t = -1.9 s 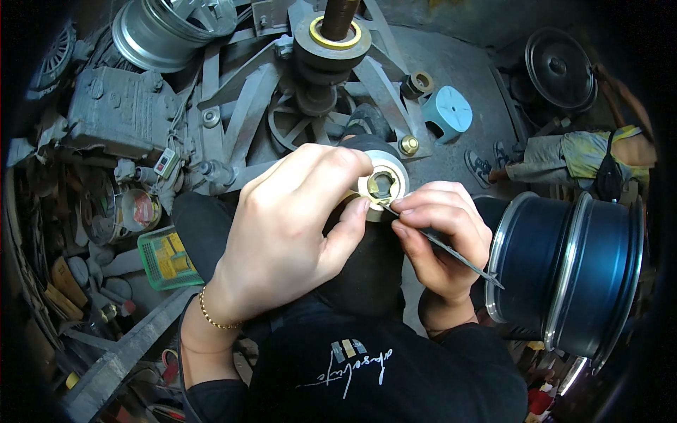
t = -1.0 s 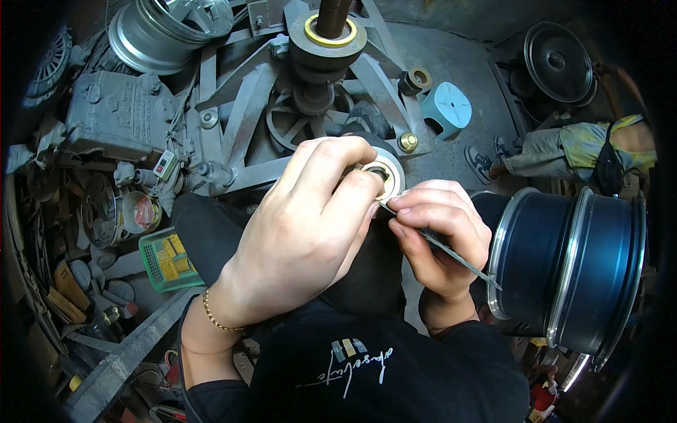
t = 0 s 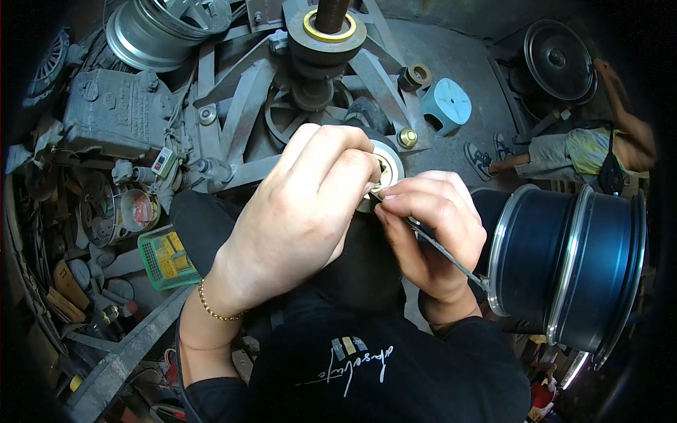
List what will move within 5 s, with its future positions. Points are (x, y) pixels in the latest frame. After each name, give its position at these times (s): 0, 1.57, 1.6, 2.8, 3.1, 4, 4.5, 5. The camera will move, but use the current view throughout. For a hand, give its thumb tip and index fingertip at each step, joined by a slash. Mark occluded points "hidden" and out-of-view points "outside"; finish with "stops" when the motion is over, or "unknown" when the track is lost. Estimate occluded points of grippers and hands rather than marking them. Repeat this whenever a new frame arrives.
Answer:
thin metal blade: (434, 243) (452, 237) (452, 238) (472, 235) (461, 237) (432, 242) (472, 242) (520, 241)
left hand: (362, 184)/(368, 171) (346, 178)/(351, 166) (347, 177)/(352, 165) (350, 186)/(355, 172) (352, 192)/(355, 178) (359, 188)/(358, 177) (360, 185)/(357, 177) (353, 185)/(350, 174)
right hand: (378, 213)/(387, 200) (386, 212)/(401, 201) (386, 212)/(400, 201) (412, 218)/(428, 204) (433, 198)/(424, 181) (389, 206)/(400, 188) (389, 200)/(399, 189) (500, 256)/(450, 173)

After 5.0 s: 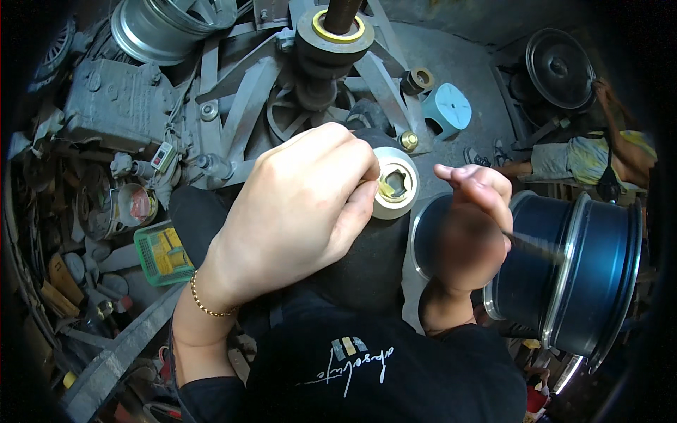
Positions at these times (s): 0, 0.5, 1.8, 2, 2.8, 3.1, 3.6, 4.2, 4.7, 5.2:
thin metal blade: (524, 242) (444, 250) (451, 249) (453, 250) (463, 244) (482, 241) (461, 198) (453, 155) (447, 201) (395, 193)
round metal cone adapter: (392, 183) (393, 183) (393, 183) (392, 183) (392, 183) (394, 183) (393, 183) (385, 169) stops
yellow tape strip: (385, 189) (385, 188) (386, 190) (384, 190) (384, 190) (386, 189) (380, 185) (372, 176) (374, 175) (369, 177)
left hand: (362, 184)/(360, 173) (359, 184)/(360, 174) (363, 185)/(364, 176) (362, 185)/(362, 178) (361, 185)/(362, 176) (363, 185)/(366, 174) (362, 183)/(372, 157) (354, 184)/(356, 168) stops
right hand: (505, 257)/(458, 176) (398, 234)/(409, 215) (397, 217)/(405, 202) (397, 217)/(405, 202) (405, 222)/(409, 205) (417, 219)/(423, 205) (385, 226)/(429, 170) (374, 214)/(421, 140) (418, 180)/(418, 157) (399, 186)/(400, 165)

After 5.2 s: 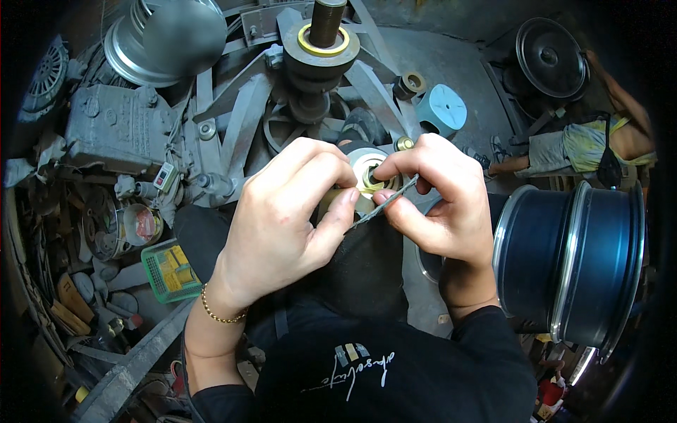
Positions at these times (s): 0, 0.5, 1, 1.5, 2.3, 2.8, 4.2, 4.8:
thin metal blade: (385, 203) (418, 170) (370, 175) (380, 151) (378, 156) (441, 169) (397, 227) (422, 210)
left hand: (350, 195)/(344, 181) (351, 194)/(346, 179) (346, 200)/(349, 180) (350, 199)/(349, 181) (347, 198)/(346, 184) (354, 175)/(356, 153) (360, 170)/(363, 155) (349, 224)/(341, 167)
right hand: (388, 197)/(387, 176) (415, 170)/(413, 150) (393, 167)/(392, 139) (405, 149)/(401, 123) (396, 154)/(394, 133) (395, 191)/(393, 165) (380, 219)/(383, 181) (393, 199)/(391, 168)

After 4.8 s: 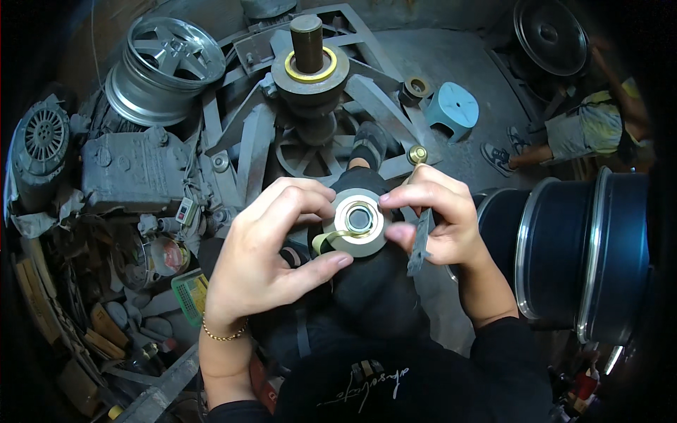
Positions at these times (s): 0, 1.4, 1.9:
thin metal blade: (420, 241) (415, 262) (389, 209)
yellow tape strip: (336, 235) (353, 230) (338, 235)
left hand: (344, 264)/(330, 210) (360, 247)/(364, 210) (360, 246)/(355, 175)
right hand: (391, 230)/(383, 202) (390, 252)/(401, 227) (392, 213)/(392, 195)

